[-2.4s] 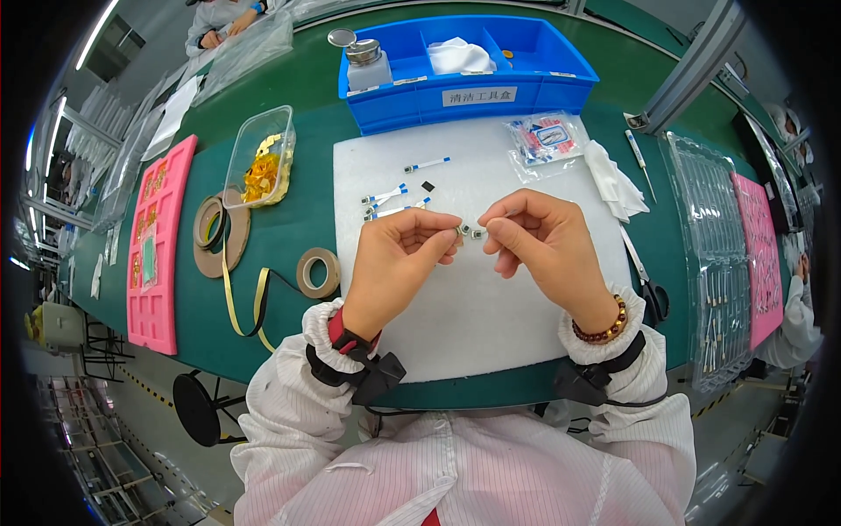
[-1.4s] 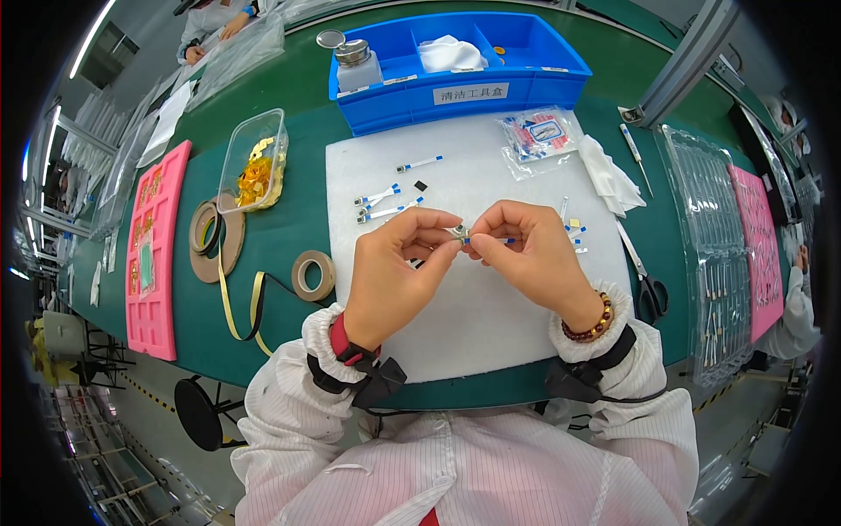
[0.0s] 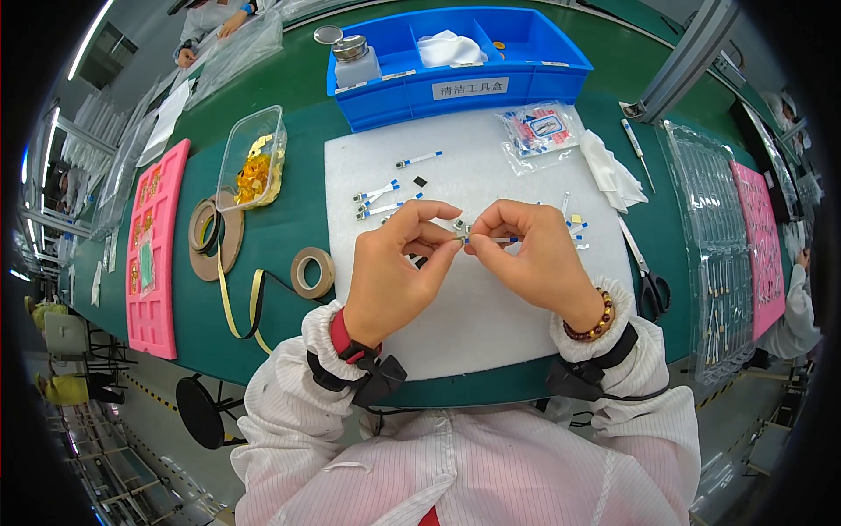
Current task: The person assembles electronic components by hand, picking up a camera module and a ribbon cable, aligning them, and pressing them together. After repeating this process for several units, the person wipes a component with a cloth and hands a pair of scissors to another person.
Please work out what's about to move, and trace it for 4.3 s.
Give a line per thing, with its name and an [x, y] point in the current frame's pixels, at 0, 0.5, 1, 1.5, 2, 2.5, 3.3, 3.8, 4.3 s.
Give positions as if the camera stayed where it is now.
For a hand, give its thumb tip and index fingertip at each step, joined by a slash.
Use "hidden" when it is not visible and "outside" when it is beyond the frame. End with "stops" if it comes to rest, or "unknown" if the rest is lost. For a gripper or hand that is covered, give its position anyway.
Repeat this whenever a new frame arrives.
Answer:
white wiping cloth: [612, 172] [612, 172] [612, 172] [612, 172] [612, 172] [612, 172] [605, 170] [540, 67] [380, 75]
small camera module: [461, 229] [460, 229] [462, 234] [457, 228] [357, 167] hidden hidden hidden hidden
white ribbon cable with blue tips: [493, 239] [491, 237] [493, 237] [486, 226] [375, 160] stops
white ribbon cable with blue tips: hidden hidden hidden hidden [540, 237] [531, 238] [474, 287] stops
left hand: [451, 245]/[453, 214] [452, 245]/[449, 218] [456, 247]/[448, 233] [451, 238]/[447, 226] [346, 173]/[349, 165] [353, 176]/[351, 171] [372, 181]/[368, 182] [383, 180]/[378, 182] [389, 181]/[385, 181]
right hand: [477, 242]/[476, 238] [474, 241]/[474, 239] [474, 245]/[474, 242] [471, 237]/[472, 229] [551, 184]/[553, 174] [546, 238]/[553, 238] [608, 158]/[613, 158] [567, 19]/[554, 20] [362, 51]/[364, 41]

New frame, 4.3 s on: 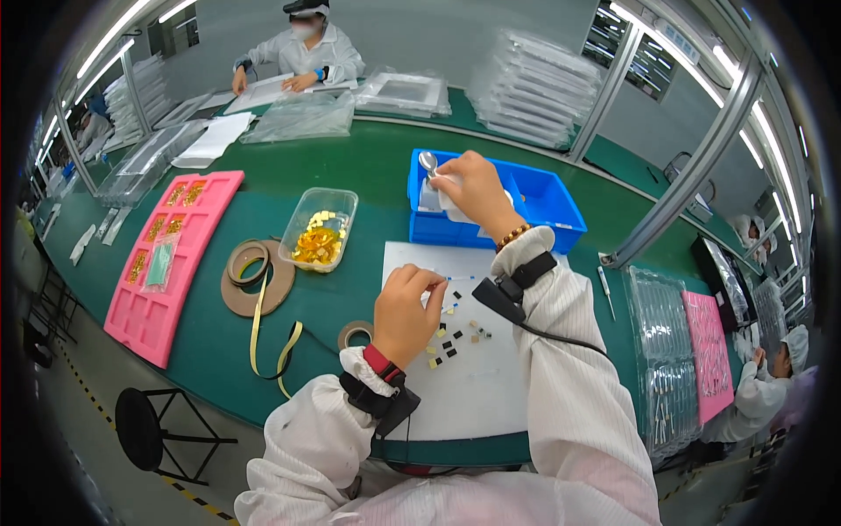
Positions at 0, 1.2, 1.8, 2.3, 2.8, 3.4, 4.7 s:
white wiping cloth: [451, 205] [512, 386] [562, 378] [560, 385] [572, 380] [572, 371] [560, 379]
white ribbon cable with blue tips: [478, 383] [494, 378] [496, 378] hidden hidden hidden hidden
left hand: [441, 286]/[438, 286] [474, 381]/[483, 381] [488, 377]/[498, 374] [519, 370]/[539, 363] [524, 370]/[540, 362] [532, 372]/[544, 360] [530, 364]/[533, 361]
right hand: [438, 178]/[440, 171] [520, 387]/[507, 374] [566, 371]/[560, 357] [565, 384]/[557, 372] [578, 377]/[571, 365] [576, 368]/[568, 356] [560, 373]/[552, 369]

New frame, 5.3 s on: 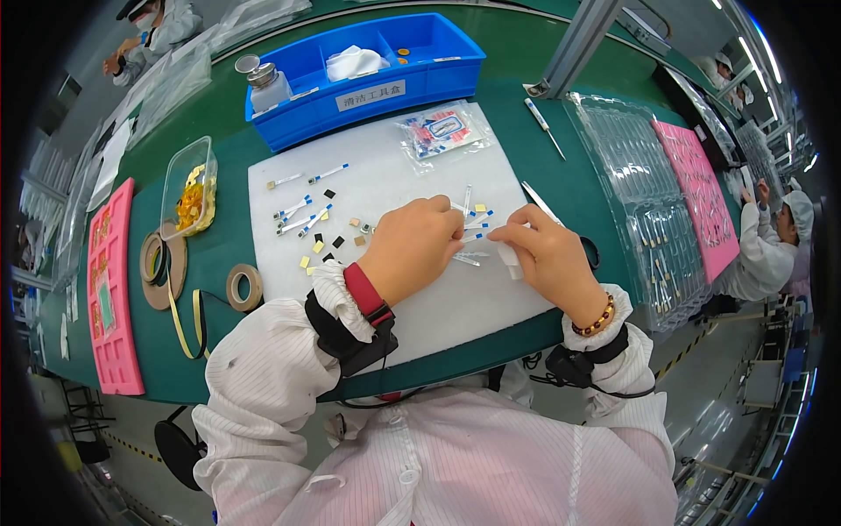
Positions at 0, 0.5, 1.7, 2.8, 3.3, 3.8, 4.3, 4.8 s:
white wiping cloth: [510, 259] [509, 256] [501, 264] [480, 159] stops
white ribbon cable with blue tips: hidden hidden hidden [383, 279] [383, 265] [389, 255] [401, 223] [418, 209]
left hand: [455, 243]/[450, 240] [451, 240]/[453, 235] [444, 253]/[457, 246] [363, 288]/[360, 281] [366, 281]/[361, 278] [381, 263]/[376, 266] [370, 233]/[367, 227] [364, 235]/[370, 228]
right hand: [510, 243]/[500, 238] [509, 236]/[506, 228] [505, 253]/[491, 244] [486, 120]/[476, 109] [429, 244]/[413, 232] [412, 253]/[399, 245] [412, 223]/[404, 219] [412, 213]/[414, 208]

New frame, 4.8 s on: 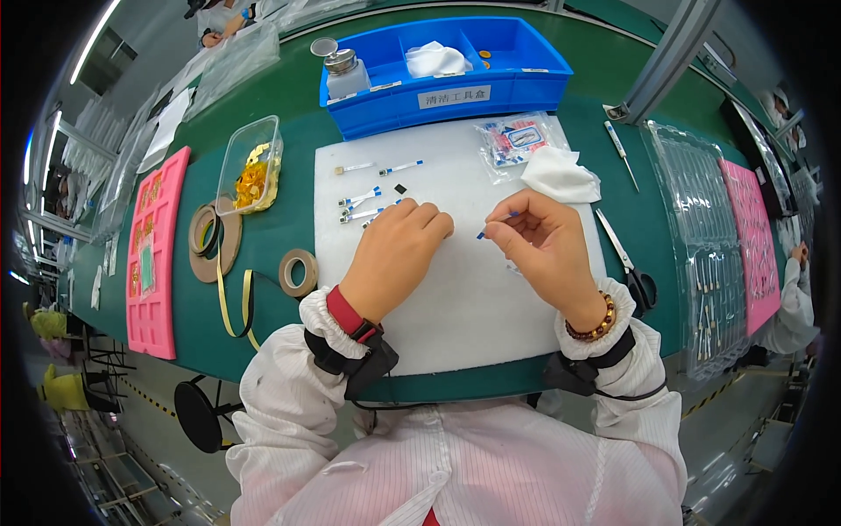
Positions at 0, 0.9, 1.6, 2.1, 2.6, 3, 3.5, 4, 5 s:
white ribbon cable with blue tips: [498, 225] [488, 236] [491, 238] [492, 239] [494, 237] [492, 238] [489, 238] [485, 240] [355, 210]
small camera module: [452, 237] [461, 244] [465, 249] [467, 251] [467, 249] [467, 251] [467, 252] [470, 250] [340, 212]
left hand: [434, 239]/[441, 234] [453, 248]/[454, 240] [457, 254]/[458, 248] [460, 256]/[459, 252] [459, 256]/[458, 252] [459, 256]/[458, 252] [460, 257]/[457, 253] [462, 257]/[465, 252] [333, 202]/[330, 197]
right hand: [491, 228]/[493, 223] [481, 243]/[479, 237] [476, 249]/[478, 241] [477, 250]/[475, 241] [476, 248]/[476, 238] [476, 247]/[477, 238] [476, 250]/[476, 240] [477, 253]/[477, 251] [545, 275]/[551, 272]

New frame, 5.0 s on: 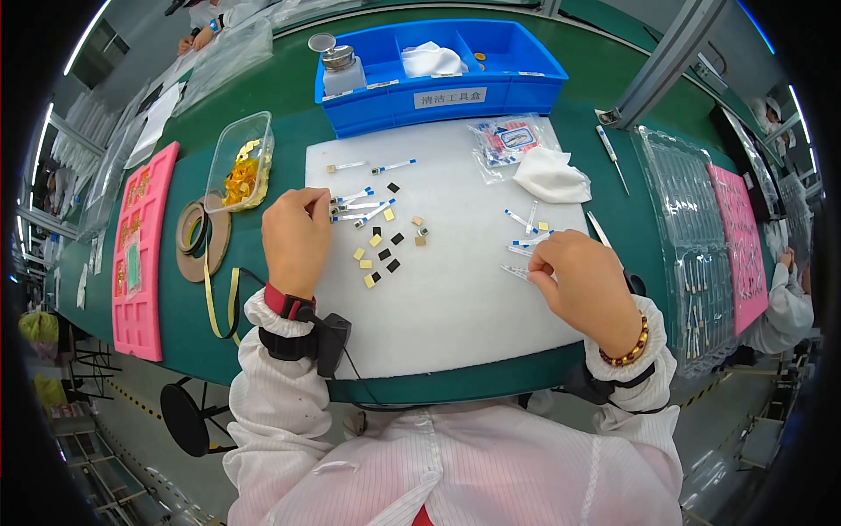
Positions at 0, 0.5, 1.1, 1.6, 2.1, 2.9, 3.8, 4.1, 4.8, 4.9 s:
small camera module: [331, 210] hidden hidden hidden [347, 218] [347, 218] [347, 218] hidden hidden hidden
small camera module: [423, 231] [423, 231] [428, 234] [428, 225] [457, 252] [457, 256] [458, 260] [396, 209] [362, 226] [357, 229]
white ribbon cable with blue tips: [522, 251] [517, 250] [518, 204] [493, 233] [486, 246] [485, 247] [487, 255] [420, 205] hidden hidden
white ribbon cable with blue tips: hidden hidden hidden hidden hidden hidden hidden [525, 272] [542, 265] [544, 264]
left hand: [324, 200]/[321, 194] [360, 191]/[359, 187] [419, 234]/[430, 227] [419, 232]/[433, 213] [447, 257]/[456, 248] [449, 263]/[452, 241] [454, 264]/[438, 252] [389, 217]/[390, 193] [415, 226]/[422, 217] [418, 229]/[422, 223]
right hand: [538, 275]/[544, 272] [538, 277]/[539, 273] [513, 218]/[523, 216] [483, 241]/[481, 231] [469, 251]/[473, 243] [467, 254]/[464, 240] [465, 264]/[466, 260] [518, 249]/[525, 235] [539, 274]/[540, 271] [543, 266]/[546, 263]

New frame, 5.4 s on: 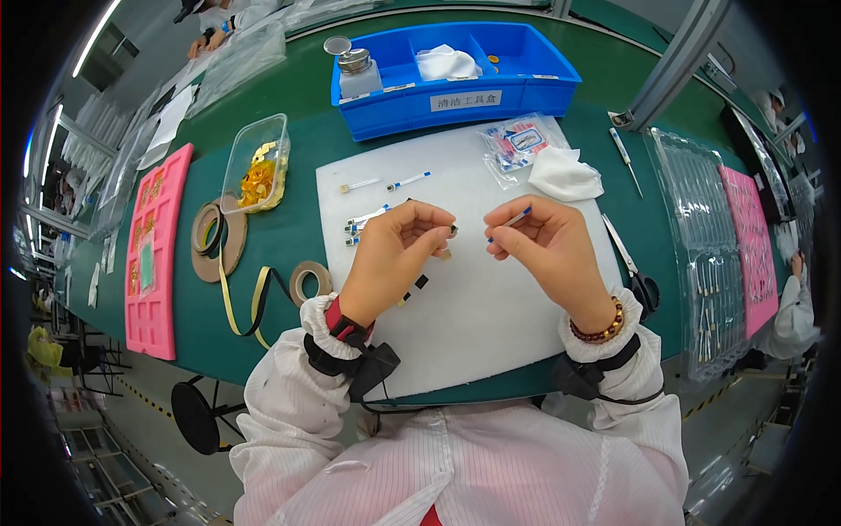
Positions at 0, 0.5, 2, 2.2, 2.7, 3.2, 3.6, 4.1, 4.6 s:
small camera module: [452, 229] [457, 242] [465, 252] [466, 251] [466, 251] [466, 254] [465, 251] [462, 249] hidden
white ribbon cable with blue tips: [510, 224] [495, 237] [493, 252] [493, 252] [494, 253] [494, 255] [490, 253] [486, 250] [393, 211]
left hand: [443, 235]/[450, 227] [449, 242]/[455, 222] [454, 254]/[455, 248] [456, 253]/[455, 249] [456, 253]/[455, 247] [458, 256]/[456, 251] [456, 257]/[455, 251] [445, 251]/[450, 244] [394, 222]/[392, 209]
right hand: [497, 233]/[489, 220] [486, 240]/[479, 236] [475, 257]/[478, 248] unknown

